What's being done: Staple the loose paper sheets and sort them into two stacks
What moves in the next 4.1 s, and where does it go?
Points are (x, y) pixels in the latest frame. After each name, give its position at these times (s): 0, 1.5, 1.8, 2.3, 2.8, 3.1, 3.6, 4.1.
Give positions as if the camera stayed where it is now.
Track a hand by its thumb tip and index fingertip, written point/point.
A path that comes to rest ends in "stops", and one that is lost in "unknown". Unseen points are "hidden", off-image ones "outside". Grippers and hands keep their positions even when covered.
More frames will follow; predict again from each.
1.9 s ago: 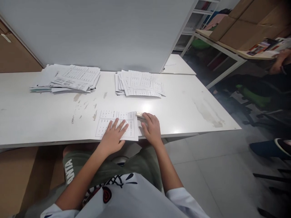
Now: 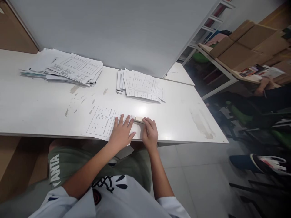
cream stapler: (143, 121) (141, 122) (140, 122) (139, 122) (139, 123) (140, 123) (140, 133) (139, 132)
paper sheets printed with four boxes: (110, 124) (104, 84) (143, 82) stops
paper sheets printed with four boxes: (82, 65) (82, 65) (82, 65) (79, 69) (98, 80) (93, 84) (107, 128) (106, 128)
left hand: (135, 131)/(133, 119) (93, 97)/(95, 90) (149, 92)/(151, 86) (101, 80)/(93, 69) (95, 92)/(104, 90) (95, 95)/(99, 94) (117, 143)/(123, 137) (127, 142)/(132, 139)
right hand: (147, 128)/(142, 119) (141, 126)/(139, 120) (139, 125)/(138, 119) (139, 126)/(137, 121) (139, 126)/(138, 121) (139, 126)/(137, 121) (138, 134)/(137, 128) (140, 132)/(139, 127)

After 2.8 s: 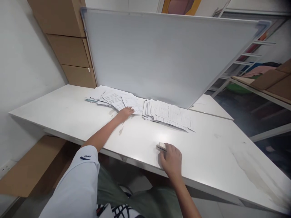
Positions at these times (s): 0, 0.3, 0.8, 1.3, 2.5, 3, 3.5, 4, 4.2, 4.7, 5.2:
cream stapler: (165, 148) (165, 148) (166, 159) (165, 158) (163, 154) (165, 155) (164, 151) (162, 152) (163, 150) (165, 149) (164, 152)
paper sheets printed with four boxes: (132, 105) (129, 108) (136, 146) (135, 145) (136, 147) (141, 145) (144, 146) (144, 148) (142, 137) (167, 109) (170, 111)
left hand: (127, 113)/(134, 112) (127, 116)/(131, 115) (141, 163)/(147, 159) (151, 165)/(156, 163) (151, 169)/(163, 160) (155, 167)/(165, 167) (161, 166)/(169, 166) (155, 166)/(165, 165) (138, 147)/(148, 147) (172, 108)/(174, 107) (128, 109)/(128, 100)
right hand: (164, 152)/(163, 146) (164, 152)/(163, 145) (163, 160)/(162, 152) (165, 159)/(164, 152) (165, 158)/(162, 150) (164, 155)/(161, 148) (167, 154)/(164, 153) (166, 156)/(161, 155) (167, 155)/(163, 151) (165, 155)/(165, 144) (165, 156)/(165, 147)

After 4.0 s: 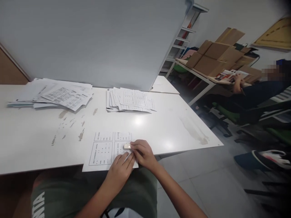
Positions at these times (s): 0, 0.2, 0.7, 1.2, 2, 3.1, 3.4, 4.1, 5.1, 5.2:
cream stapler: (130, 147) (131, 143) (132, 142) (132, 145) (133, 146) (134, 149) stops
paper sheets printed with four boxes: (110, 150) (105, 140) (127, 100) (130, 102) stops
paper sheets with dense printed table: (66, 96) (66, 96) (66, 96) (66, 99) (69, 109) (102, 150) (100, 151) (91, 154) (87, 153) (89, 152)
left hand: (126, 163)/(135, 157) (104, 152)/(115, 147) (132, 97)/(135, 96) (87, 108)/(85, 97) (72, 121)/(81, 115) (108, 174)/(117, 158) (101, 167)/(111, 159) (106, 163)/(107, 151) (108, 167)/(111, 155) (109, 168)/(113, 155)
right hand: (135, 149)/(130, 149) (135, 147)/(131, 145) (134, 147)/(132, 137) (134, 148)/(132, 140) (136, 149)/(134, 141) (137, 152)/(134, 147) stops

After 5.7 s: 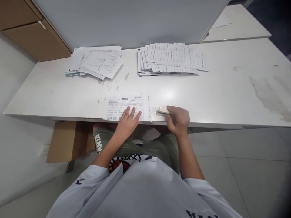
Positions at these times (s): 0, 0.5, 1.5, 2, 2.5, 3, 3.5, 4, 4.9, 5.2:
paper sheets with dense printed table: (127, 108) (132, 107) (131, 107) (131, 107) (132, 107) (140, 106) (139, 106) (145, 41) (159, 55) (159, 55)
left hand: (138, 121)/(140, 113) (145, 121)/(146, 112) (141, 121)/(150, 114) (143, 121)/(147, 113) (142, 120)/(149, 111) (148, 120)/(156, 115) (146, 119)/(155, 114) (154, 68)/(161, 57) (97, 80)/(89, 74) (115, 77)/(106, 65)
right hand: (168, 115)/(166, 109) (165, 114)/(164, 109) (165, 114)/(164, 108) (165, 114)/(164, 108) (167, 113)/(165, 108) (168, 113)/(164, 109) (168, 114)/(165, 110) (165, 111)/(165, 103) (166, 114)/(165, 106) (166, 114)/(164, 107)

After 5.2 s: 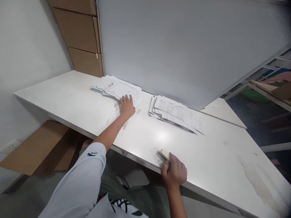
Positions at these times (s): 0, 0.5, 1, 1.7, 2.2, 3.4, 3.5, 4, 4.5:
paper sheets with faint print: (127, 94) (143, 96) (122, 134) (125, 131) (123, 138) (143, 145) (143, 145) (144, 145) (144, 147)
left hand: (131, 106)/(129, 95) (138, 99)/(141, 98) (133, 157)/(135, 141) (110, 137)/(113, 126) (113, 142)/(116, 135) (130, 152)/(142, 150) (130, 153)/(143, 150) (132, 154)/(144, 151) (128, 152)/(143, 152)
right hand: (168, 161)/(168, 153) (167, 160)/(168, 151) (168, 160)/(169, 151) (136, 156)/(139, 143) (132, 159)/(135, 148) (172, 158)/(168, 151) (173, 158)/(168, 151) (174, 160)/(167, 150) (172, 158)/(165, 151)

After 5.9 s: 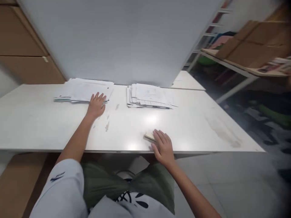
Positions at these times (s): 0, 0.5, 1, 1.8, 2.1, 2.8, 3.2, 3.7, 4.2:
blank white paper sheet: (90, 91) (90, 91) (90, 91) (90, 91) (90, 91) (113, 108) (113, 111) (122, 142) (125, 153)
white paper sheet with light markings: hidden hidden hidden hidden hidden (98, 106) (98, 105) (98, 105) (110, 107)
left hand: (107, 106)/(106, 98) (132, 93)/(125, 89) (132, 93)/(126, 89) (132, 95)/(128, 89) (116, 102)/(114, 93) (119, 120)/(123, 116) (119, 122)/(122, 124) (96, 147)/(97, 148) (114, 119)/(113, 111)
right hand: (155, 147)/(156, 134) (173, 96)/(172, 95) (173, 91)/(170, 92) (171, 98)/(169, 97) (171, 128)/(176, 122) (165, 174)/(159, 165) (128, 182)/(122, 185) (133, 153)/(137, 142) (139, 164)/(142, 160)

